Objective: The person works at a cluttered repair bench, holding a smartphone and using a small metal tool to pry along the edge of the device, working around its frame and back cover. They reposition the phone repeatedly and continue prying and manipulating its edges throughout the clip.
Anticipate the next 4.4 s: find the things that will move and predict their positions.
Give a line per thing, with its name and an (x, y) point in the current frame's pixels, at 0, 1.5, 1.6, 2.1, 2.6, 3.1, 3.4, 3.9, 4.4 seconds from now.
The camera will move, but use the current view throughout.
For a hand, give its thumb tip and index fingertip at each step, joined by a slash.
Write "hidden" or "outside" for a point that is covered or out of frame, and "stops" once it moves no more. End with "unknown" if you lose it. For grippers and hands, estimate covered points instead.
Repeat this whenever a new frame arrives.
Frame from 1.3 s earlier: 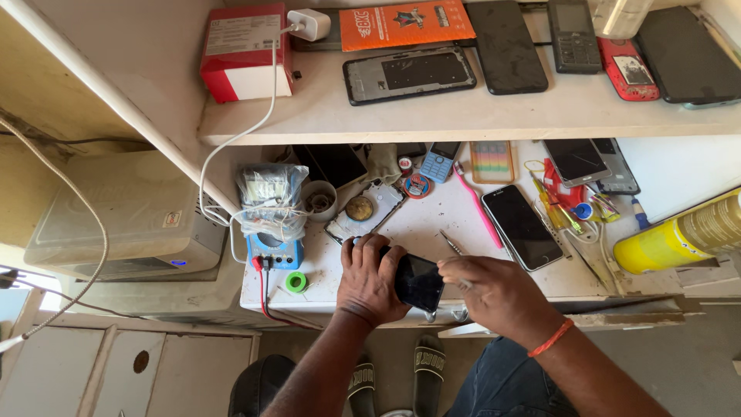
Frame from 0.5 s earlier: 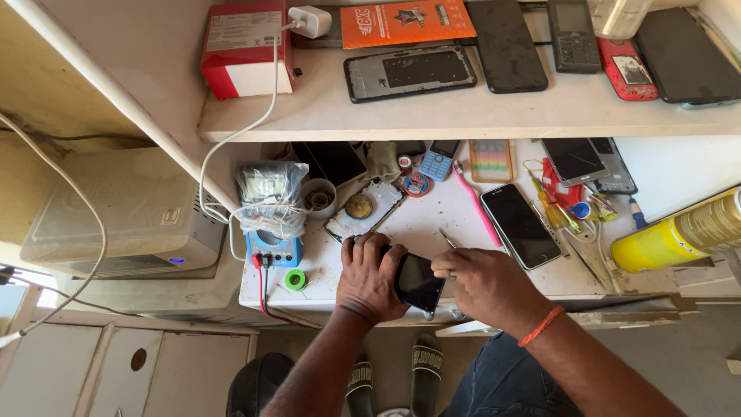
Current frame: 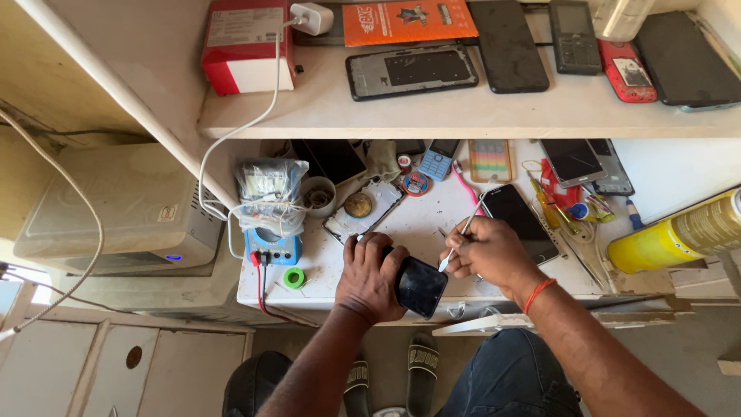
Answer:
black smartphone: (416, 283) (439, 338) (442, 343) (443, 320) (438, 292) (433, 277) (435, 272) (429, 266) (427, 252)
thin metal pry tool: (463, 231) (493, 339) (495, 350) (493, 294) (487, 262) (492, 254) (491, 258) (467, 263) (459, 256)
left hand: (405, 289)/(405, 249) (456, 359)/(438, 282) (459, 359)/(440, 283) (458, 332)/(450, 274) (442, 313)/(440, 270) (434, 304)/(438, 269) (429, 299)/(437, 270) (424, 289)/(429, 267) (425, 275)/(427, 259)
right hand: (451, 240)/(448, 244) (456, 375)/(459, 319) (457, 397)/(464, 330) (446, 344)/(476, 291) (442, 315)/(463, 266) (431, 289)/(466, 258) (432, 286)/(471, 257) (425, 279)/(461, 251) (427, 262)/(459, 236)

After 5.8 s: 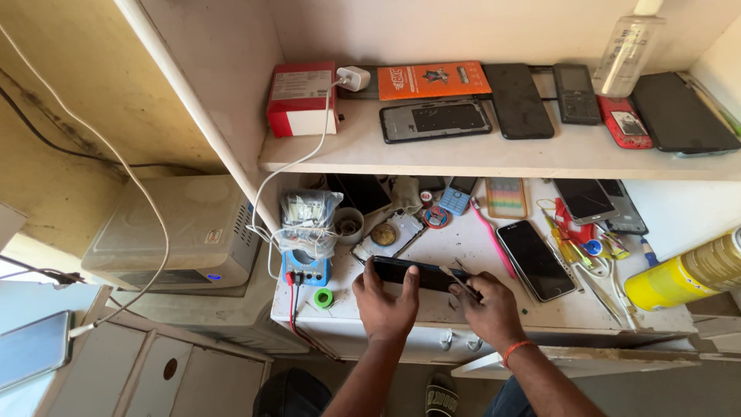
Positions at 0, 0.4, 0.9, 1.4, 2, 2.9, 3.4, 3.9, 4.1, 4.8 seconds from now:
thin metal pry tool: (462, 284) (474, 279) (520, 296) (530, 325) (508, 335) (496, 334) (487, 331) (493, 330) (521, 303) (519, 304)
left hand: (416, 270)/(369, 259) (422, 269)/(370, 257) (428, 273)/(371, 259) (429, 273)/(370, 260) (430, 272)/(370, 261) (428, 268)/(371, 258) (432, 254)/(373, 252) (433, 259)/(374, 256) (435, 260)/(376, 254) (443, 269)/(378, 250)
right hand: (452, 289)/(462, 291) (465, 287)/(469, 279) (527, 282)/(500, 285) (485, 307)/(485, 292) (477, 306)/(485, 292) (470, 300)/(482, 291) (468, 294)/(479, 286) (471, 292)/(478, 285) (481, 288)/(485, 285) (483, 290)/(487, 286)

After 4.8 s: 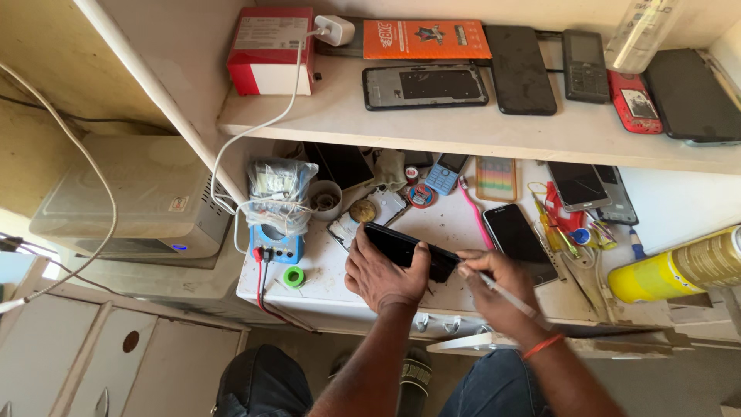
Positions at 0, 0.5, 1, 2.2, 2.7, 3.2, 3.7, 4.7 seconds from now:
thin metal pry tool: (499, 288) (512, 256) (508, 255) (498, 294) (508, 253) (505, 287) (472, 338) (486, 326)
right hand: (463, 272)/(468, 269) (469, 268)/(473, 266) (466, 268)/(470, 266) (462, 277)/(468, 274) (472, 265)/(472, 266) (464, 284)/(469, 278) (450, 291)/(458, 287) (455, 289)/(460, 286)

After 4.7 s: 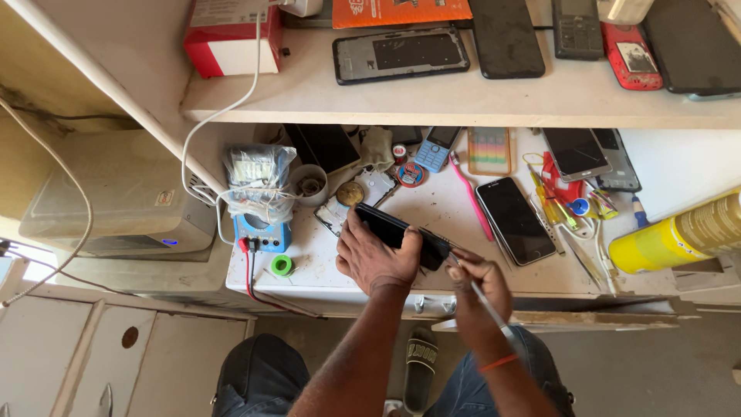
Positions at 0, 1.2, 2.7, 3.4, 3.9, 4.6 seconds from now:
black smartphone: (402, 235) (411, 241) (411, 220) (416, 222) (424, 221) (444, 224)
thin metal pry tool: (485, 303) (503, 305) (454, 268) (507, 281) (511, 272) (505, 288)
left hand: (415, 232)/(350, 209) (422, 236)/(360, 208) (418, 214)/(376, 179) (436, 226)/(387, 182) (449, 234)/(398, 180) (475, 245)/(426, 189)
right hand: (452, 268)/(458, 265) (458, 272)/(463, 257) (440, 244)/(443, 234) (480, 244)/(482, 217) (460, 245)/(462, 228) (466, 248)/(461, 228)

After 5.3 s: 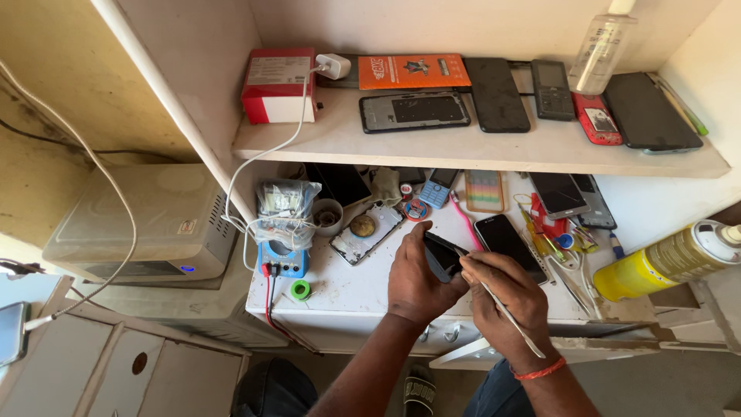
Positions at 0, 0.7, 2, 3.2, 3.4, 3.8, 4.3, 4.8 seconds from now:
thin metal pry tool: (506, 312) (475, 310) (482, 307) (489, 296) (487, 297) (484, 290) (465, 281) (502, 214)
left hand: (470, 273)/(424, 222) (463, 261)/(429, 232) (467, 262)/(427, 230) (466, 264)/(434, 231) (465, 264)/(435, 232) (470, 262)/(436, 235) (452, 245)/(429, 220) (469, 265)/(436, 225)
right hand: (466, 276)/(464, 257) (468, 277)/(450, 260) (469, 272)/(454, 253) (460, 264)/(448, 251) (463, 267)/(448, 253) (460, 262)/(447, 249) (455, 259)/(441, 241) (457, 232)/(452, 224)

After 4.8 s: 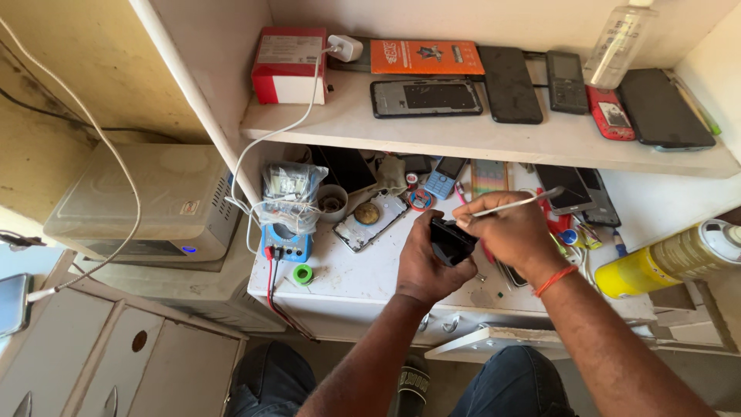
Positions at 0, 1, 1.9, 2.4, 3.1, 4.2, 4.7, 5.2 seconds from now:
black smartphone: (452, 241) (428, 254) (413, 246) stops
thin metal pry tool: (507, 207) (499, 283) (492, 310) (486, 305) (481, 301) (491, 237) (466, 310) (501, 270)
left hand: (471, 257)/(439, 216) (419, 262)/(380, 269) (408, 227)/(418, 243) (407, 225)/(416, 238) (406, 223)/(417, 236) (413, 232)/(418, 247) (407, 229)/(419, 242) (411, 226)/(419, 244)
right hand: (460, 223)/(456, 216) (454, 253)/(457, 247) (458, 282)/(464, 268) (456, 277)/(465, 265) (453, 267)/(464, 259) (475, 240)/(472, 247) (448, 273)/(456, 269) (463, 250)/(466, 253)

